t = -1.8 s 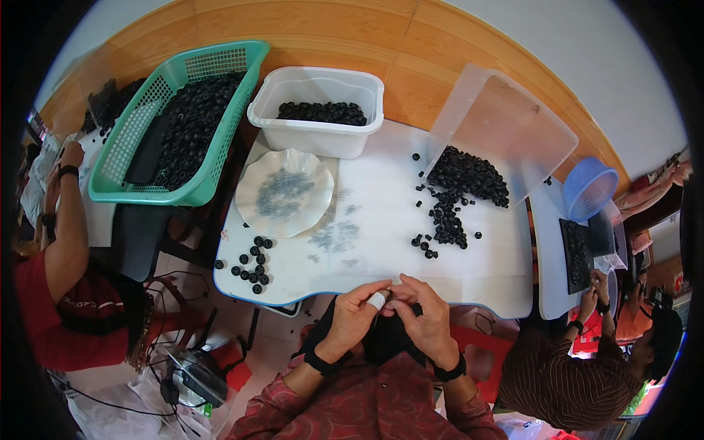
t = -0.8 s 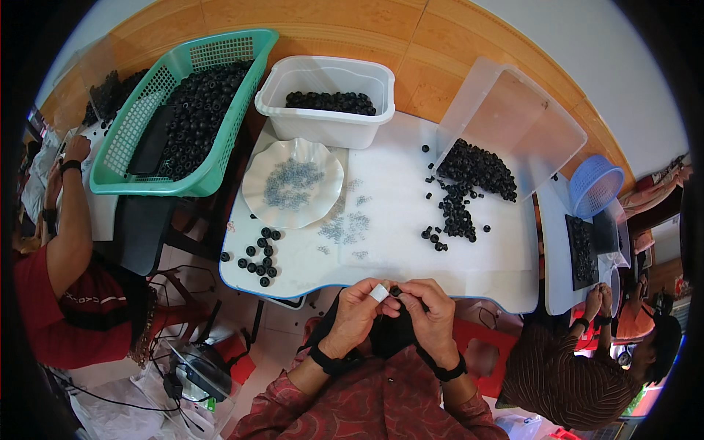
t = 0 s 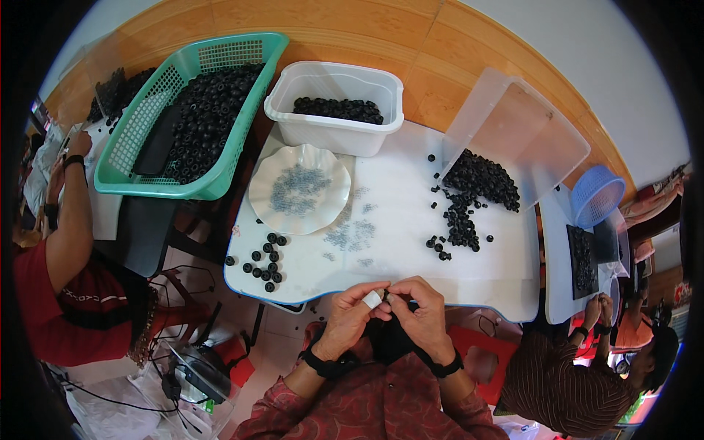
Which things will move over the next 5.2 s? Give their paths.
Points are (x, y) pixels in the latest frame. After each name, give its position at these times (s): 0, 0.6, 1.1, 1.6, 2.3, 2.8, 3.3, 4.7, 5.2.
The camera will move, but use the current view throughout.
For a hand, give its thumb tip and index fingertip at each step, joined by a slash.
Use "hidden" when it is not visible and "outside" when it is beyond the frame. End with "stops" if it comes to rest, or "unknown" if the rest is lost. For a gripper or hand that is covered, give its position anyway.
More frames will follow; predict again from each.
black round plastic cap: (385, 294) (380, 292) (379, 291) (373, 286) (385, 295) (397, 305) (405, 298) stops
small black plastic insert: (449, 256) (449, 256) (449, 256) (449, 256) (449, 256) (449, 256) (449, 256) hidden (443, 279)
left hand: (377, 295)/(386, 283) (372, 292)/(379, 281) (373, 292)/(380, 280) (366, 287)/(375, 277) (377, 295)/(385, 285) (389, 304)/(398, 297) (397, 295)/(408, 289) (402, 293)/(411, 287) unknown
right hand: (395, 294)/(397, 289) (386, 214)/(384, 205) (381, 212)/(383, 208) (399, 274)/(398, 271) (400, 300)/(399, 297) (404, 309)/(409, 305) (414, 303)/(416, 301) (451, 262)/(450, 253) (445, 282)/(444, 270)

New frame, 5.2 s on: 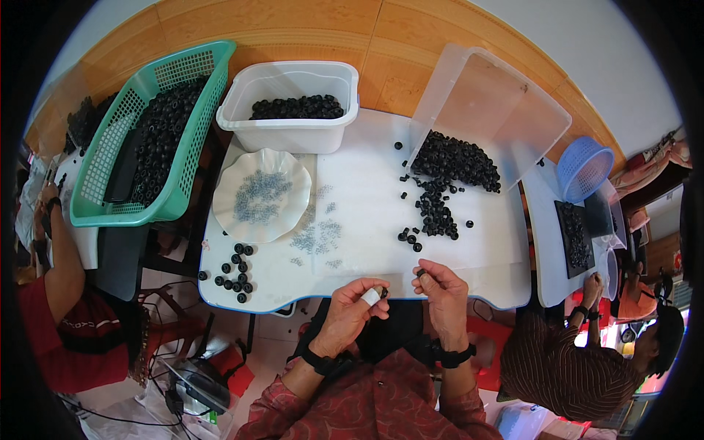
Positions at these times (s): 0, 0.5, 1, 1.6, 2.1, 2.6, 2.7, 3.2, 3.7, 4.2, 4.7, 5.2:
small black plastic insert: (420, 273) (396, 289) (392, 291) (390, 292) (389, 293) (390, 295) (390, 295) (391, 295) (390, 297) (388, 297) (387, 300) hidden
right hand: (424, 275)/(422, 263) (400, 291)/(399, 283) (396, 293)/(394, 286) (393, 296)/(394, 290) (393, 295)/(396, 288) (394, 296)/(398, 290) (394, 295)/(399, 290) (394, 296)/(399, 290) (395, 298)/(399, 292) (394, 299)/(398, 292) (394, 302)/(395, 297) (392, 308)/(393, 301)

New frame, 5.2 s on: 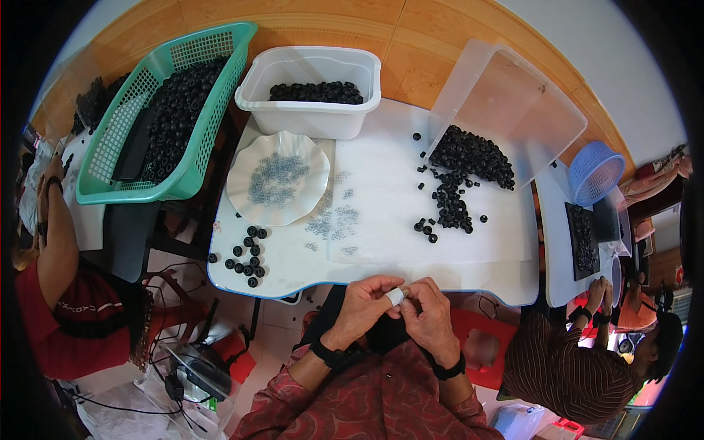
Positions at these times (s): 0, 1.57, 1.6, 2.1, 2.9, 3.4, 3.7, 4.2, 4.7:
black round plastic cap: (404, 296) (396, 285) (396, 284) (397, 284) (397, 287) (405, 286) (410, 286) (417, 286) (366, 150)
small black plastic insert: hidden hidden hidden hidden hidden hidden (414, 286) (419, 287) (368, 150)
left hand: (399, 293)/(403, 282) (394, 288)/(403, 274) (394, 288)/(402, 274) (392, 289)/(403, 274) (393, 288)/(400, 272) (404, 284)/(413, 274) (402, 281)/(417, 277) (410, 294)/(422, 272) (361, 161)/(363, 147)
right hand: (404, 298)/(406, 292) (385, 290)/(395, 270) (384, 290)/(395, 270) (384, 291)/(398, 267) (405, 291)/(405, 281) (412, 290)/(413, 284) (423, 290)/(421, 284) (430, 290)/(428, 280) (421, 273)/(420, 266)

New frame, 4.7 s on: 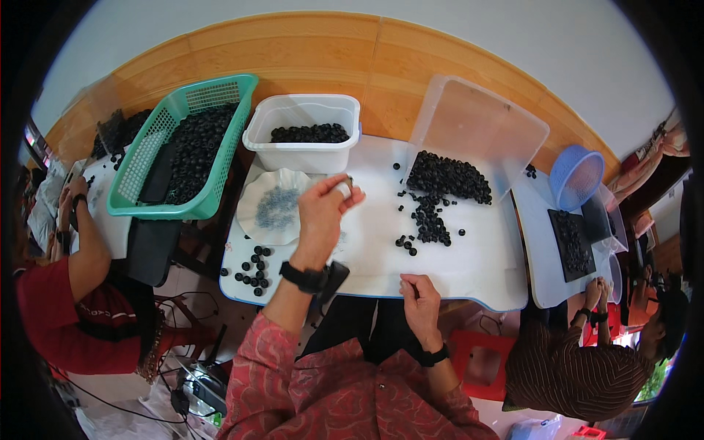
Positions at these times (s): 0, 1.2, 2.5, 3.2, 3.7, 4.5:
black round plastic cap: (399, 242) (400, 243) (391, 291) (381, 293) (349, 284) (344, 284)
left hand: (344, 189)/(346, 177) (388, 249)/(393, 239) (380, 296)/(389, 282) (374, 301)/(380, 287) (344, 286)/(349, 277) (337, 285)/(345, 275)
right hand: (407, 284)/(405, 278) (406, 285)/(405, 279) (399, 291)/(399, 285) (389, 292)/(385, 289) (363, 268)/(364, 263) (357, 254)/(358, 251)

